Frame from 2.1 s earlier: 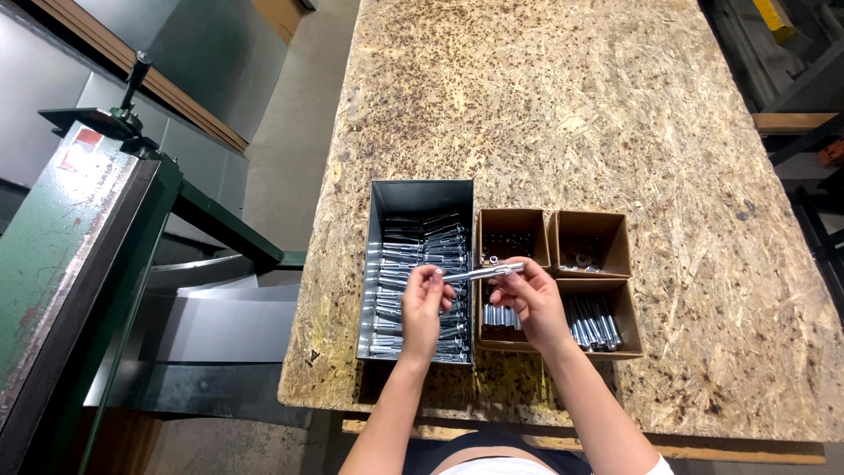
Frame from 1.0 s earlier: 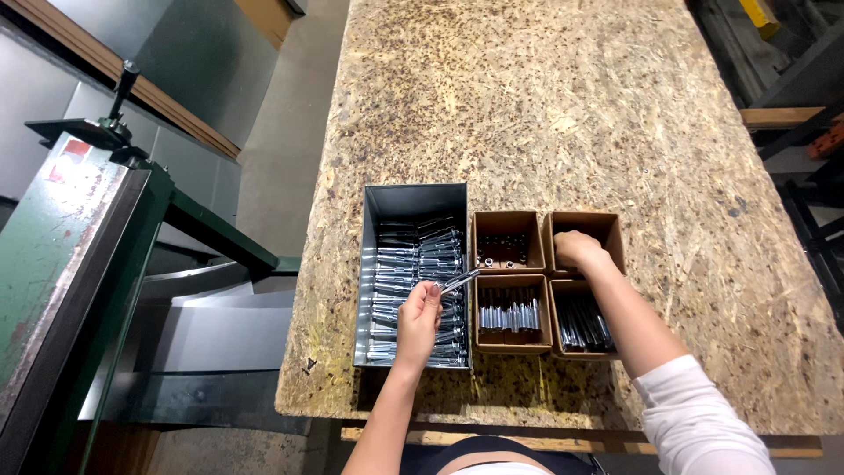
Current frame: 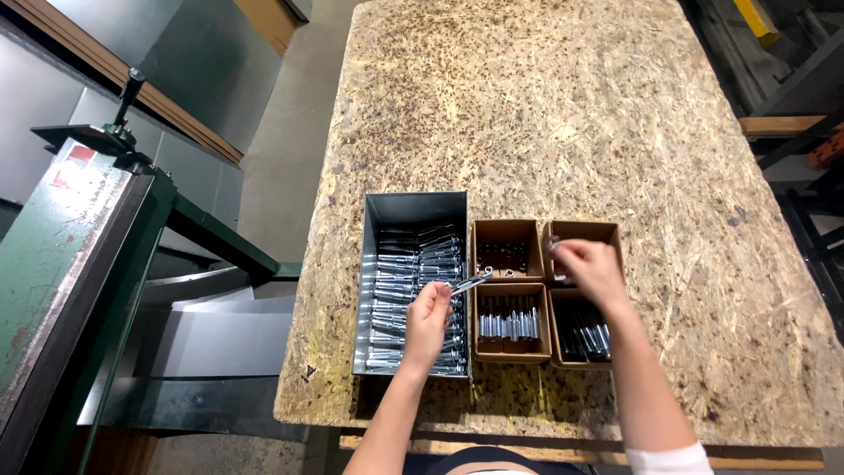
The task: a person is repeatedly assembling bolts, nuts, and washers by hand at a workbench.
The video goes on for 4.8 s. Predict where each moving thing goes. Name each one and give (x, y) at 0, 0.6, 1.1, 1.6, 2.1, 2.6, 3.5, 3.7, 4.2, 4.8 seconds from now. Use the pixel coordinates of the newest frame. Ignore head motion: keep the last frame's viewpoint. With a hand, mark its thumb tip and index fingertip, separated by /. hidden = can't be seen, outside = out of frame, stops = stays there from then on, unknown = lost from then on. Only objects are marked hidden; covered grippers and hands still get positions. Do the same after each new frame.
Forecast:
steel anchor bolt: (467, 284) (484, 290) (453, 286) (431, 289) (430, 289) (438, 286) (472, 287) (478, 285) (480, 287) (459, 285)
steel anchor sleeve: (471, 282) (486, 289) (455, 285) (434, 286) (432, 286) (441, 284) (474, 286) (479, 285) (483, 286) (460, 285)
flat steel washer: (553, 244) (506, 278) (473, 276) (448, 277) (448, 276) (457, 275) (493, 278) (496, 278) (504, 282) (480, 280)
steel hex nut: hidden hidden hidden hidden hidden (489, 249) (499, 277) (503, 277) (508, 279) (486, 278)
left hand: (445, 288)/(456, 302) (465, 293)/(472, 306) (430, 288)/(448, 298) (407, 290)/(427, 300) (406, 289)/(426, 300) (417, 287)/(434, 297) (452, 286)/(461, 304) (457, 286)/(466, 301) (462, 286)/(471, 301) (438, 283)/(450, 297)
right hand: (557, 255)/(553, 251) (513, 289)/(513, 280) (514, 273)/(506, 264) (482, 274)/(482, 268) (490, 269)/(494, 258) (488, 254)/(485, 242) (500, 284)/(499, 272) (504, 275)/(499, 272) (509, 269)/(516, 299) (487, 276)/(485, 285)

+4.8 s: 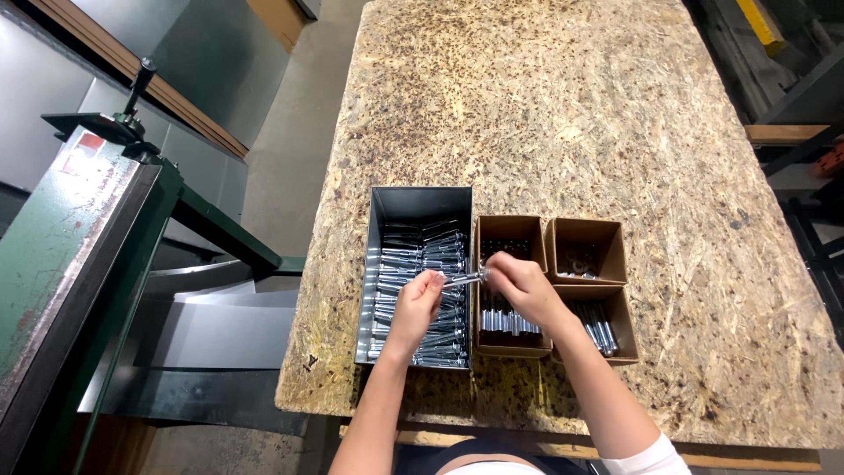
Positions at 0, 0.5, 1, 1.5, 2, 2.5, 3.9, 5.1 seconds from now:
steel anchor bolt: (460, 280) (458, 281) (456, 287) (455, 284) (463, 284) (429, 230) hidden hidden
steel anchor sleeve: (462, 280) (461, 281) (458, 287) (457, 284) (465, 284) (430, 230) hidden hidden
left hand: (439, 277)/(451, 291) (439, 276)/(449, 287) (435, 283)/(448, 292) (432, 280)/(442, 289) (450, 287)/(456, 284) (421, 238)/(425, 235) (409, 227)/(411, 219) (508, 316)/(510, 309)
right hand: (488, 271)/(486, 280) (488, 270)/(494, 302) (478, 283)/(483, 297) (480, 280)/(485, 297) (483, 274)/(489, 297) (487, 274)/(478, 278) (553, 286)/(549, 283) (514, 305)/(506, 294)

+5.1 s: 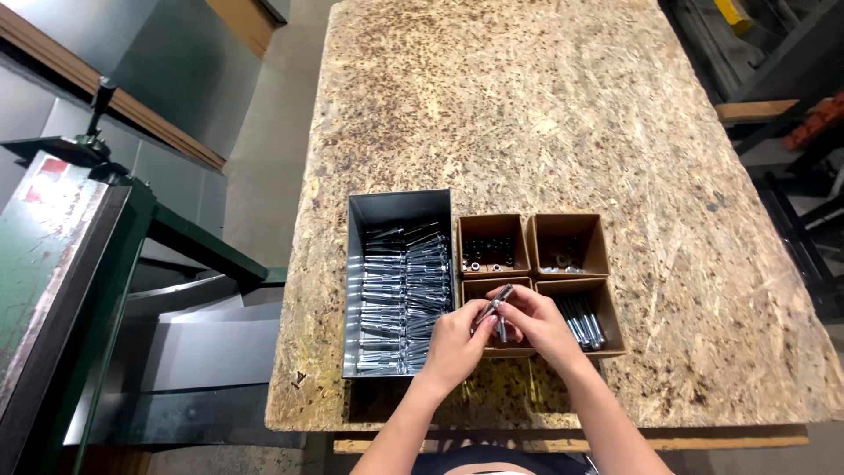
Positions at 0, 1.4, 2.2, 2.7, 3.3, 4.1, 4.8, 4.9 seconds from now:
steel anchor sleeve: (496, 302) (437, 296) (451, 274) (455, 280) (480, 295) (438, 285) stops
steel anchor bolt: hidden hidden (495, 315) (489, 316) (488, 305) (441, 290) stops
left hand: (495, 318)/(496, 309) (449, 313)/(450, 301) (464, 284)/(465, 275) (468, 292)/(472, 285) (495, 307)/(497, 298) (451, 301)/(455, 288) (444, 300)/(440, 284) (446, 302)/(442, 283)
right hand: (500, 305)/(491, 295) (564, 324)/(581, 314) (507, 341)/(491, 308) (504, 335)/(491, 319) (503, 351)/(499, 326) (551, 272)/(554, 265) (549, 265)/(553, 258) (548, 256)/(550, 255)

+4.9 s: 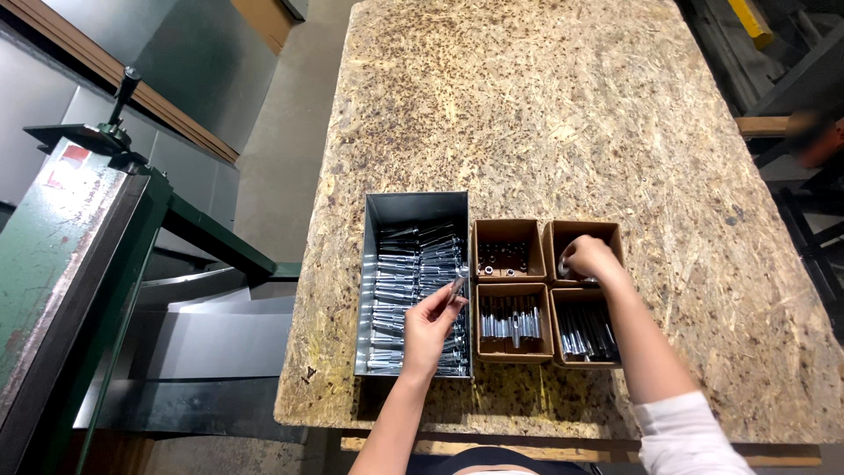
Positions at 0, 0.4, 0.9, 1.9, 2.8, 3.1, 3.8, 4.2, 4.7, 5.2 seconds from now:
steel anchor sleeve: (455, 289) (484, 288) (480, 290) (454, 286) (467, 282) (474, 275) (486, 279) stops
steel anchor bolt: (454, 292) (483, 291) (479, 293) (453, 289) (466, 285) (472, 278) (482, 281) stops
flat steel washer: (563, 268) (546, 249) (489, 273) (461, 270) (476, 269) (491, 262) (506, 272) (499, 270) stops
steel hex nut: hidden hidden hidden hidden (504, 234) (500, 250) (515, 266) (504, 260) (504, 260) (516, 259)
left hand: (460, 302)/(457, 283) (483, 311)/(484, 291) (476, 308)/(477, 289) (449, 304)/(449, 289) (461, 300)/(461, 284) (464, 291)/(467, 276) stops
right hand: (562, 261)/(563, 260) (552, 247)/(544, 242) (495, 286)/(488, 269) (491, 272)/(488, 262) (500, 239)/(513, 241) (498, 257)/(514, 251) (514, 272)/(531, 264) (503, 259)/(516, 259) (512, 258)/(504, 245) (518, 258)/(507, 250)

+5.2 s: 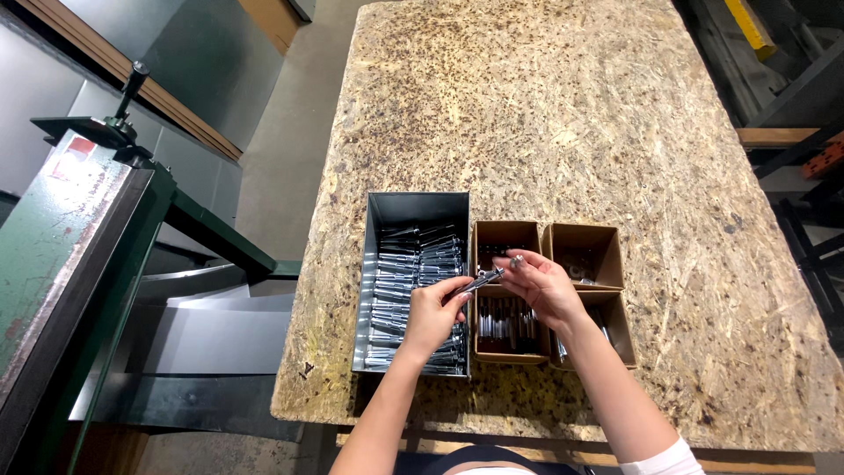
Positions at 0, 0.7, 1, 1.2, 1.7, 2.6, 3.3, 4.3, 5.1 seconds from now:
steel anchor sleeve: (480, 281) (480, 281) (485, 287) (486, 287) (487, 287) (491, 287) (500, 289) (436, 258) hidden
steel anchor bolt: (477, 282) (478, 283) (482, 288) (483, 288) (484, 288) (488, 289) (497, 291) (433, 258) hidden
flat steel washer: (497, 273) (500, 272) (503, 277) (504, 278) (504, 276) (512, 281) (521, 284) hidden hidden
steel hex nut: (516, 261) (504, 268) (507, 275) (508, 276) (508, 275) (516, 277) (524, 281) hidden hidden
left hand: (467, 295)/(471, 280) (467, 295)/(474, 279) (468, 301)/(474, 285) (469, 302)/(475, 286) (468, 302)/(474, 286) (472, 300)/(480, 286) (482, 301)/(490, 285) (428, 266)/(438, 262) (402, 243)/(403, 239)
right hand: (517, 260)/(507, 252) (507, 276)/(506, 259) (510, 279)/(504, 268) (510, 279)/(505, 271) (508, 278)/(507, 271) (516, 274)/(521, 294) (520, 272)/(527, 297) (479, 273)/(476, 289) (576, 292)/(568, 300)

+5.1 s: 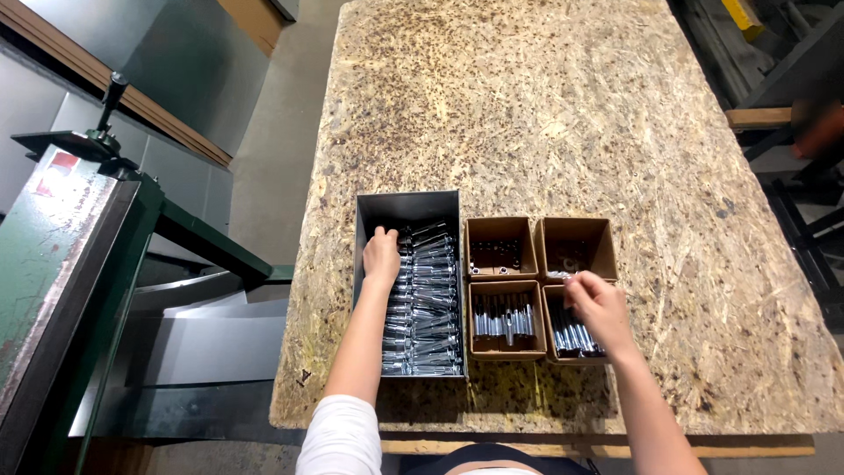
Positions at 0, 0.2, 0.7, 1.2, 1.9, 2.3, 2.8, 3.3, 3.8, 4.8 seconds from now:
steel anchor bolt: hidden hidden hidden hidden (548, 283) (507, 292) (500, 277) (468, 263) (454, 270) (464, 273)
steel anchor sleeve: hidden hidden hidden hidden (496, 259) (481, 249) (494, 264) (469, 257) (456, 264) (465, 269)
left hand: (393, 245)/(394, 241) (393, 245)/(392, 238) (449, 287)/(453, 287) (506, 318)/(500, 319) (502, 267)/(501, 263) (493, 258)/(490, 254) (503, 276)/(511, 273) (468, 281)/(474, 266) (453, 292)/(451, 267) (454, 296)/(455, 275)
right hand: (568, 288)/(560, 296) (594, 284)/(586, 291) (564, 321)/(576, 316) (563, 317)/(578, 320) (545, 311)/(544, 278) (511, 318)/(503, 289) (507, 300)/(523, 292) (550, 269)/(553, 261) (554, 264)/(556, 260) (493, 260)/(488, 230)

